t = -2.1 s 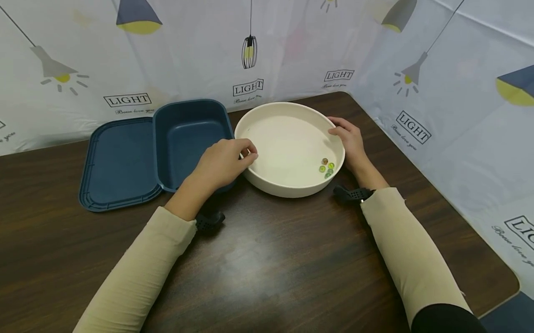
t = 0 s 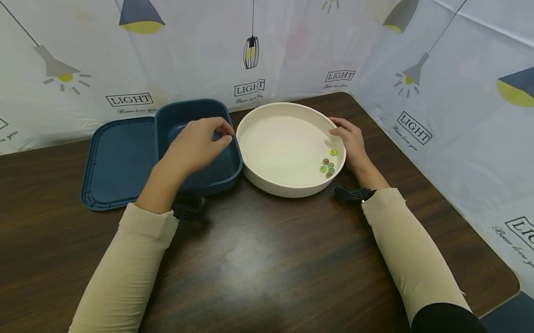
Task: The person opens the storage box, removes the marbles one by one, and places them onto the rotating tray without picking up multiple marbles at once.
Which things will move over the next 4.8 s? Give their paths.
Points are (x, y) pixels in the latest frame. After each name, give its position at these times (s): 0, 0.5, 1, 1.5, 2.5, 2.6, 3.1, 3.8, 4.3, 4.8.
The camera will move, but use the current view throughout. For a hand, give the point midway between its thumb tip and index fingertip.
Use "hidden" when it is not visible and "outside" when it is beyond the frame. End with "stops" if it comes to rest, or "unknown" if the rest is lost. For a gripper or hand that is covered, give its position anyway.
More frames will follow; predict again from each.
pale greenish glass marble: hidden hidden hidden hidden hidden hidden hidden (221, 146) (240, 143) (253, 154)
left hand: (240, 139) (227, 161) (219, 178) (212, 185) (229, 182) (229, 182) (229, 179) (231, 149) (249, 144) (261, 155)

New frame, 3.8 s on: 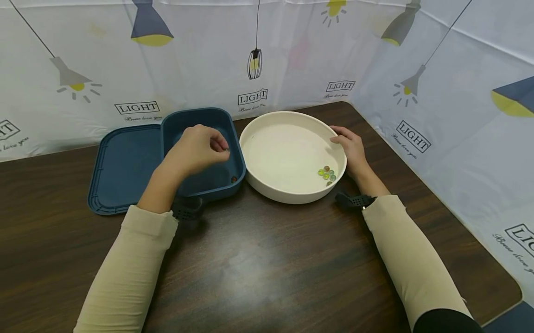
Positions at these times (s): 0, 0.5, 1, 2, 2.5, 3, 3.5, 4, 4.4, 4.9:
pale greenish glass marble: (227, 151) (245, 148) (257, 159) (259, 161) (259, 162) (312, 189) (312, 189) (312, 189) hidden hidden
left hand: (234, 155) (253, 150) (263, 160) (267, 164) (266, 163) (255, 148) (234, 167) (236, 182) stops

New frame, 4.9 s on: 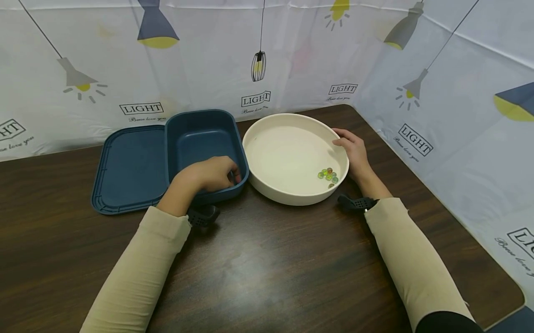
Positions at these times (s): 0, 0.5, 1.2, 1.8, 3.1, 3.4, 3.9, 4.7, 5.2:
reddish-brown glass marble: (236, 180) (236, 181) (241, 162) (244, 140) (261, 161) (261, 161) (262, 161) hidden hidden
left hand: (242, 184) (243, 185) (249, 164) (255, 141) (269, 163) (269, 163) (269, 163) (265, 155) (249, 154)

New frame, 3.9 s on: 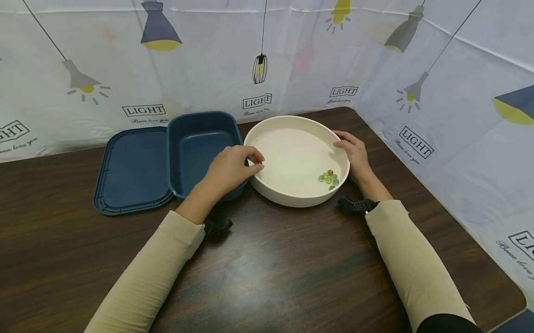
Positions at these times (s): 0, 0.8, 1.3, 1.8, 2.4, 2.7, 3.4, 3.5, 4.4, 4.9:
reddish-brown glass marble: (263, 163) hidden hidden hidden hidden hidden (331, 186) stops
left hand: (270, 164) (266, 156) (250, 155) (237, 167) (236, 181) (237, 187) (235, 193) (234, 192) (246, 179) (246, 182)

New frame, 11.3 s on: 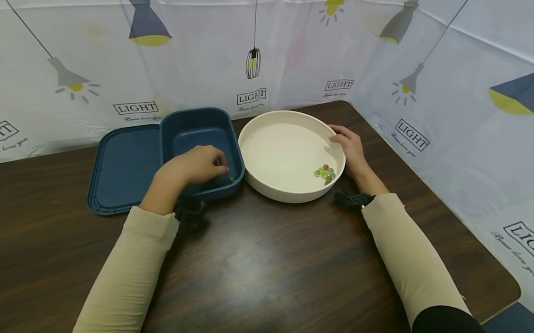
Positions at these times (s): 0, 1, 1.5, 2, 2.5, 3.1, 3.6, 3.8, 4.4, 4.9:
green glass marble: (233, 179) (233, 179) (233, 179) (232, 180) (231, 180) (234, 161) (255, 150) (275, 158) hidden hidden
left hand: (235, 171) (229, 175) (237, 181) (240, 183) (239, 184) (242, 163) (264, 154) (281, 160) (293, 172) (295, 170)

